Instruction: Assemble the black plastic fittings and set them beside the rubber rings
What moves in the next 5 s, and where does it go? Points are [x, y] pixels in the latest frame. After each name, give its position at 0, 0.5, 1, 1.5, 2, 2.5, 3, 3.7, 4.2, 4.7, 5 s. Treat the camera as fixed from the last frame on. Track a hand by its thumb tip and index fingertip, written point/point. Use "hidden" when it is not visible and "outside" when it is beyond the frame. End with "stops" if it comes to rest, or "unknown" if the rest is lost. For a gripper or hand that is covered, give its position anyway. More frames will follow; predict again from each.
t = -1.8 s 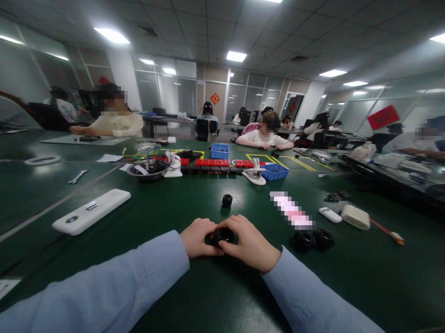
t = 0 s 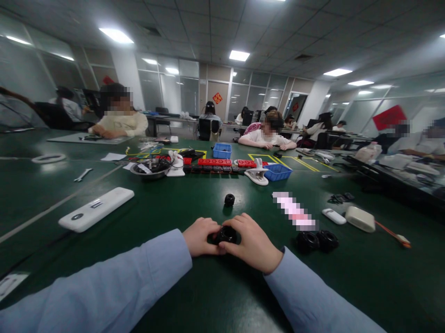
black plastic fitting body: [216, 238] [223, 238] [220, 235] [216, 227] [216, 226] [217, 226] [231, 214] [258, 227] [285, 271] [323, 275] [326, 277]
black plastic ring nut: [228, 235] [242, 215] [244, 226] [238, 240] stops
left hand: [226, 253]/[215, 242] [226, 253]/[222, 240] [222, 248]/[218, 236] [220, 236]/[215, 227] [222, 235]/[217, 223] [220, 238]/[219, 221] [226, 241]/[218, 214] stops
right hand: [222, 246]/[222, 231] [238, 218]/[234, 203] [244, 232]/[243, 225] [238, 259]/[230, 232] [219, 236]/[221, 214] [216, 233]/[217, 219] [228, 219]/[230, 208] [258, 234]/[254, 223] [283, 279]/[272, 259] [321, 280]/[306, 263] [316, 272]/[311, 264]

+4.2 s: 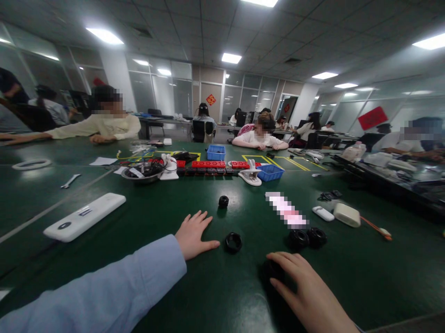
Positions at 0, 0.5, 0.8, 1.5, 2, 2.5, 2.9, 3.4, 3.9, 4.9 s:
black plastic fitting body: [275, 269] [310, 271] [314, 273] [320, 269] [313, 268] [313, 268] [313, 268] [313, 268] [313, 268] hidden
black plastic ring nut: [233, 242] [233, 242] [233, 242] [233, 242] [233, 242] [231, 240] [229, 244] [266, 228] [286, 239] [318, 257]
right hand: [274, 277]/[265, 258] [310, 276]/[297, 260] [306, 268]/[301, 262] [310, 265]/[319, 254] [317, 267]/[327, 248] [228, 242]/[231, 222] [230, 246]/[224, 240] [269, 218]/[260, 214] unknown

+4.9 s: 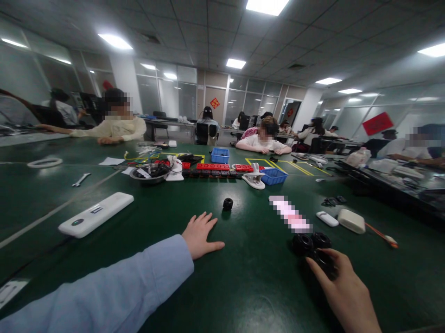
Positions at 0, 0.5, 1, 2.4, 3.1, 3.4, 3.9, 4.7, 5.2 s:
black plastic ring nut: [323, 261] [320, 255] stops
black plastic fitting with nut: [227, 204] [227, 204] [227, 204] [215, 209] [207, 233] [207, 245] [212, 251] [218, 247] [217, 246]
right hand: [310, 257]/[319, 252] [305, 251]/[317, 244] [312, 253]/[311, 233] [216, 208]/[214, 208] [210, 232]/[203, 229] [211, 251]/[202, 249] [215, 258]/[205, 248] [217, 248]/[222, 247] [219, 239]/[225, 245]

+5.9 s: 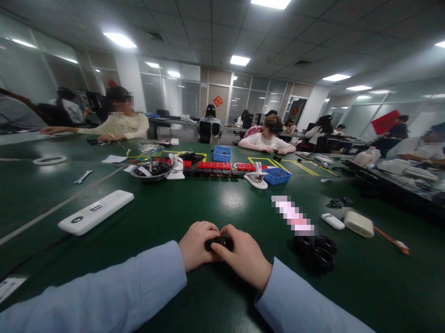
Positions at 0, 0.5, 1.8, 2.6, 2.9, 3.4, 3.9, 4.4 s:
right hand: [215, 244]/[220, 237] [216, 245]/[221, 240] [215, 248]/[224, 238] [221, 251]/[217, 245] [226, 258]/[214, 254] [228, 250]/[220, 267] [216, 246]/[222, 238] [218, 251]/[222, 247]

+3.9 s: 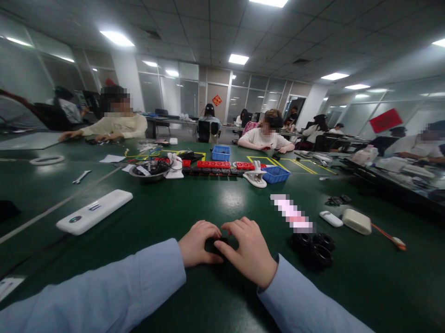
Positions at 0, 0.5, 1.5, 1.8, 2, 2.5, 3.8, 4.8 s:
right hand: [216, 244]/[221, 236] [217, 249]/[222, 245] [225, 255]/[215, 255] [226, 253]/[219, 264] [230, 247]/[218, 250] [214, 251]/[222, 244] [224, 258]/[210, 257] [215, 250]/[222, 244]

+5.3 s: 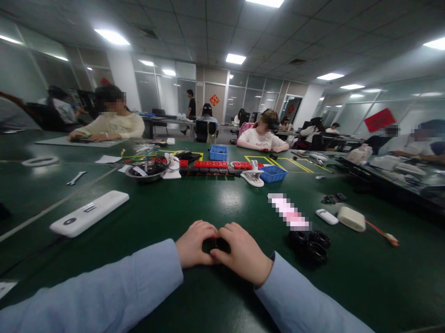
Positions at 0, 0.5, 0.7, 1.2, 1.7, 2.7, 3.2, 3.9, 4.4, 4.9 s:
right hand: [214, 252]/[216, 244] [219, 257]/[206, 249] [220, 259]/[207, 257] [221, 241]/[213, 234] [214, 248]/[220, 241] [220, 251]/[209, 245] [220, 254]/[209, 258] [210, 249]/[216, 236] [212, 248]/[216, 239] [215, 248]/[210, 239]

